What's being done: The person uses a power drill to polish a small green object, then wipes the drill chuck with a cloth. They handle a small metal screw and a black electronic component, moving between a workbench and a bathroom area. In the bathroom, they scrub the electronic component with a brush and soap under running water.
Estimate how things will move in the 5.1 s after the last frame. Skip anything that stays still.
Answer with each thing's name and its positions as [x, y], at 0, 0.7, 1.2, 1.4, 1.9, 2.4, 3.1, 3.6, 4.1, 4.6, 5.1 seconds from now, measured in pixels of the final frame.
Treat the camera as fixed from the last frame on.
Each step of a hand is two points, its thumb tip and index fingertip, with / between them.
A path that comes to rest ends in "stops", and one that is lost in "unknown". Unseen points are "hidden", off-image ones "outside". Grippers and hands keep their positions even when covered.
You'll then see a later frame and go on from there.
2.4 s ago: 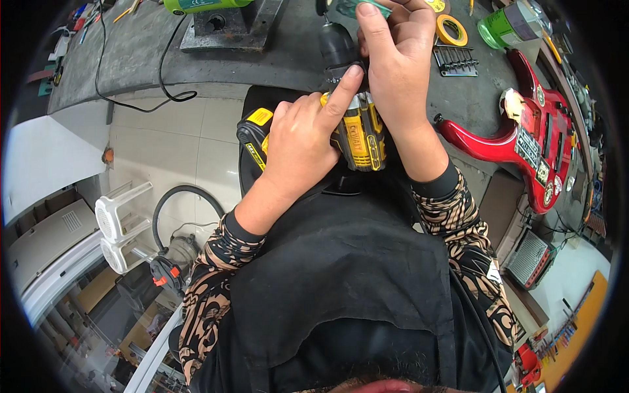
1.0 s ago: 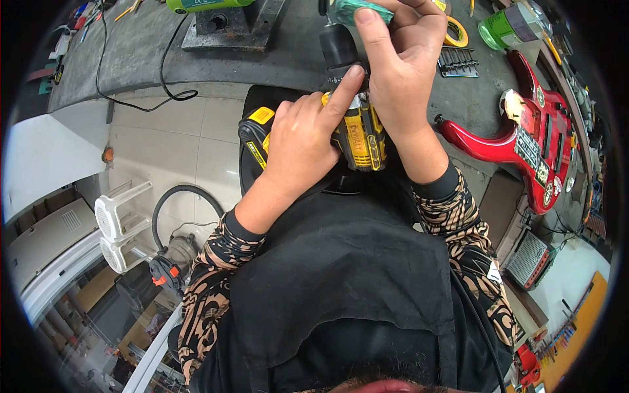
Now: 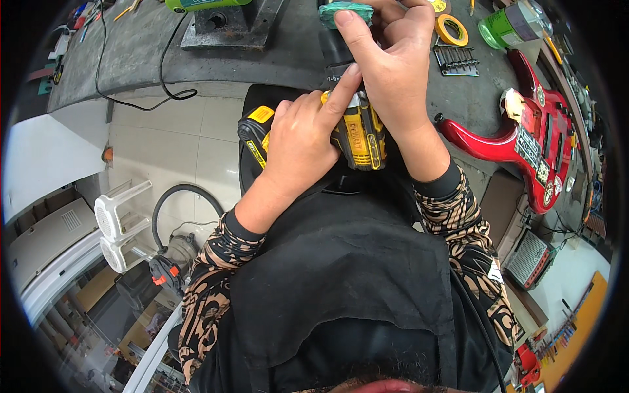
yellow and black cordless drill: [352, 115] [352, 115] [351, 115] [350, 115] [351, 115] [352, 115] [353, 118] [318, 142] [316, 162] [317, 162] [357, 121]
green polishing compound block: [345, 14] [366, 10] [366, 9] [363, 9] [362, 10] [362, 10] [366, 12] [427, 88] [374, 114] [373, 111] [408, 86]
small metal screw: hidden [329, 16] [329, 16] [327, 15] [328, 16] [327, 17] [323, 22] [346, 101] [365, 156] [360, 140] [339, 25]
left hand: [327, 121]/[357, 67] [326, 120]/[358, 68] [323, 121]/[358, 66] [323, 123]/[358, 67] [324, 122]/[357, 67] [327, 118]/[359, 70] [329, 121]/[361, 76] [331, 150]/[368, 161] [335, 166]/[363, 191] [338, 170]/[368, 172] [332, 127]/[378, 88]
right hand: [345, 15]/outside [373, 10]/outside [373, 9]/outside [370, 9]/outside [370, 9]/outside [370, 8]/outside [380, 11]/outside [433, 96]/[448, 73] [392, 118]/[395, 88] [398, 110]/[401, 81] [413, 92]/[430, 71]

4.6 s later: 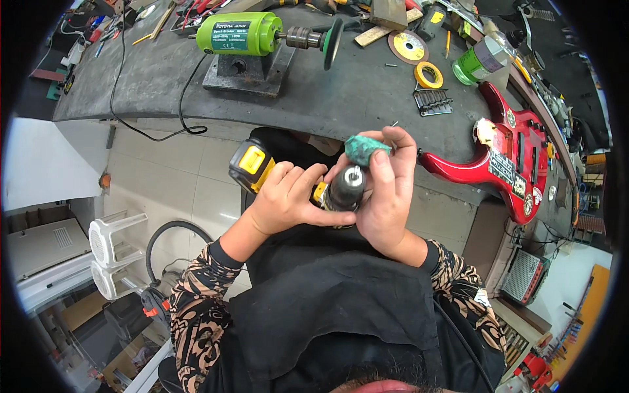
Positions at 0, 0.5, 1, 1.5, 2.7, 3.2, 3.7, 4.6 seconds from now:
yellow and black cordless drill: [320, 193] [352, 159] [351, 155] [352, 154] [199, 229] [149, 266] [160, 235] [162, 202]
green polishing compound block: [366, 149] [393, 128] [388, 117] [387, 116] [375, 99] stops
small metal screw: [355, 175] [338, 77] [328, 72] [328, 72] [152, 141] [139, 185] [176, 165] [211, 126]
left hand: [336, 202]/[363, 200] [330, 165]/[369, 131] [330, 162]/[364, 122] [332, 162]/[365, 121] [206, 223]/[172, 187] [167, 276]/[167, 241] [172, 248]/[156, 209] [165, 230]/[181, 185]
right hand: [385, 147]/[387, 124] [397, 132]/[411, 113] [391, 121]/[405, 103] [390, 120]/[404, 102] [248, 81]/[246, 66] [242, 84]/[241, 76] [280, 231]/[271, 223] outside

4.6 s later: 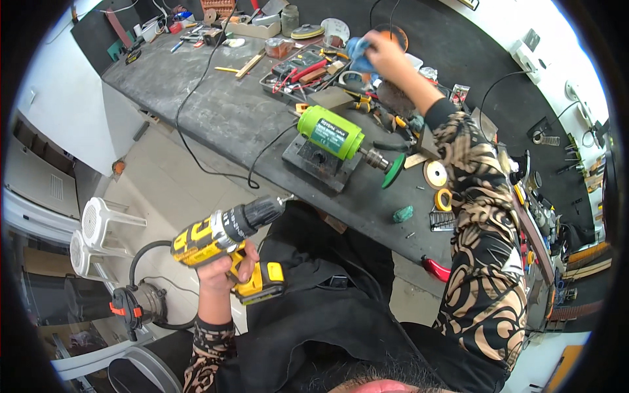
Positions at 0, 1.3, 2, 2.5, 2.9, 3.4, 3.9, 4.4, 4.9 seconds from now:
yellow and black cordless drill: [224, 239] [280, 272] [281, 263] [285, 253] [270, 249] [276, 244] [359, 285] [379, 258] [375, 236]
blue cloth: [360, 57] [350, 276] [354, 282] [359, 287] [420, 179] [431, 194] stops
small metal screw: [289, 198] hidden hidden [330, 264] [306, 246] [337, 222] [397, 250] [410, 226] [406, 208]
left hand: [222, 263]/[243, 231] [274, 295]/[289, 251] [277, 286]/[295, 251] [267, 272]/[299, 255] [249, 260]/[287, 246] [273, 270]/[298, 238] [346, 279]/[346, 260] [365, 265]/[371, 227] [355, 262]/[354, 238]
right hand: [364, 51]/[362, 44] [351, 267]/[351, 272] [359, 268]/[347, 275] [361, 265]/[353, 273] [425, 186]/[434, 178] [394, 253]/[380, 240] [397, 239]/[384, 254] [411, 214]/[404, 228] [428, 215]/[399, 204]

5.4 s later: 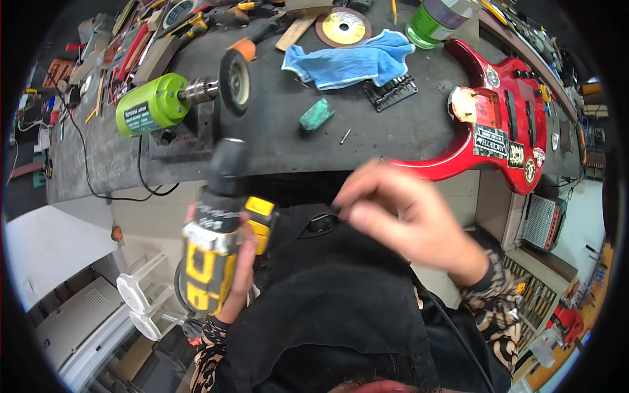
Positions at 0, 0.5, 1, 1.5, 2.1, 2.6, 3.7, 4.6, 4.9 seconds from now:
yellow and black cordless drill: [216, 241] [95, 199] [110, 147] [108, 163] stops
blue cloth: [349, 62] [316, 6] [359, 19] stops
small metal screw: hidden hidden hidden hidden [316, 224] [283, 211] [292, 220] [290, 213] [290, 210]
small metal screw: [317, 72] [317, 72] [292, 78] [297, 138] [306, 232] [273, 221] [280, 227] [279, 218] [279, 216]
small metal screw: [345, 136] [345, 136] [345, 136] [345, 136] [345, 136] [345, 134] [299, 218] [297, 211] [297, 208]
left hand: [245, 240]/[210, 201] [111, 195]/[82, 188] [112, 160]/[95, 137] [183, 201]/[170, 195] [311, 223]/[321, 213] [283, 220]/[283, 216] [291, 220]/[283, 214] [288, 218]/[285, 209] [286, 216]/[284, 209]
right hand: [356, 205]/[339, 186] [338, 37]/[325, 25] [314, 67]/[317, 64] [366, 135]/[376, 123] [321, 226]/[318, 219] [362, 134]/[357, 124] [297, 221]/[295, 212] [295, 216]/[295, 208] [295, 215]/[294, 207]

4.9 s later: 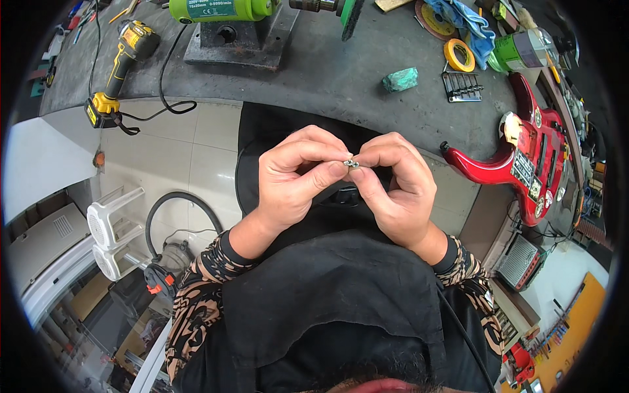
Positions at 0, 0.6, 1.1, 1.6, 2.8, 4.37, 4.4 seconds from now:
black metal guitar bridge: [462, 86] [462, 86] [462, 86] [462, 86] [462, 86] [341, 244] [332, 247]
small metal screw: [350, 163] [349, 161] [354, 168] [356, 170] [470, 155] [476, 139] [476, 139]
small metal screw: [350, 163] [349, 161] [354, 168] [356, 170] [470, 155] [476, 139] [476, 139]
small metal screw: [354, 164] [353, 158] [359, 167] [363, 172] [465, 150] [482, 151] [482, 151]
left hand: [342, 169]/[345, 160] [338, 165]/[344, 160] [342, 175]/[347, 169] [344, 171]/[353, 168] [440, 151]/[446, 149] [322, 250]/[326, 194] [315, 252]/[317, 197]
right hand: [351, 170]/[359, 161] [355, 166]/[360, 159] [354, 173]/[357, 163] [366, 178]/[367, 171] [448, 162]/[460, 161] [371, 254]/[345, 205] [365, 252]/[336, 208]

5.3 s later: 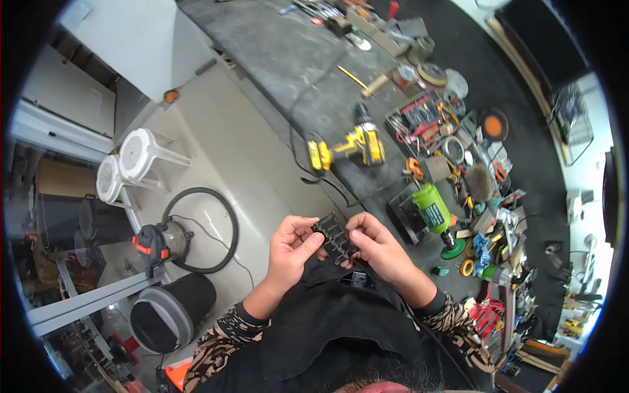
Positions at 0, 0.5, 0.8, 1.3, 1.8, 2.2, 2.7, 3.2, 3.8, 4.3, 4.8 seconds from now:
black metal guitar bridge: [335, 239] [153, 169] [147, 93] [163, 18] [223, 20] [339, 69] [411, 128] [423, 143] [432, 157] [423, 164] [407, 170]
left hand: [320, 237]/[317, 222] [137, 183]/[136, 166] [133, 100]/[138, 96] [154, 20]/[155, 22] [219, 12]/[222, 15] [324, 54]/[325, 59] [397, 111]/[395, 111] [411, 125]/[409, 123] [416, 139]/[417, 137] [404, 145]/[405, 142] [392, 148]/[395, 151]
right hand: [353, 231]/[346, 232] [142, 150]/[149, 164] [139, 78]/[142, 89] [163, 4]/[163, 15] outside/[231, 12] [352, 49]/[336, 58] [433, 114]/[407, 114] [444, 129]/[416, 130] [453, 148]/[429, 141] [445, 154]/[420, 147] [426, 158]/[406, 153]

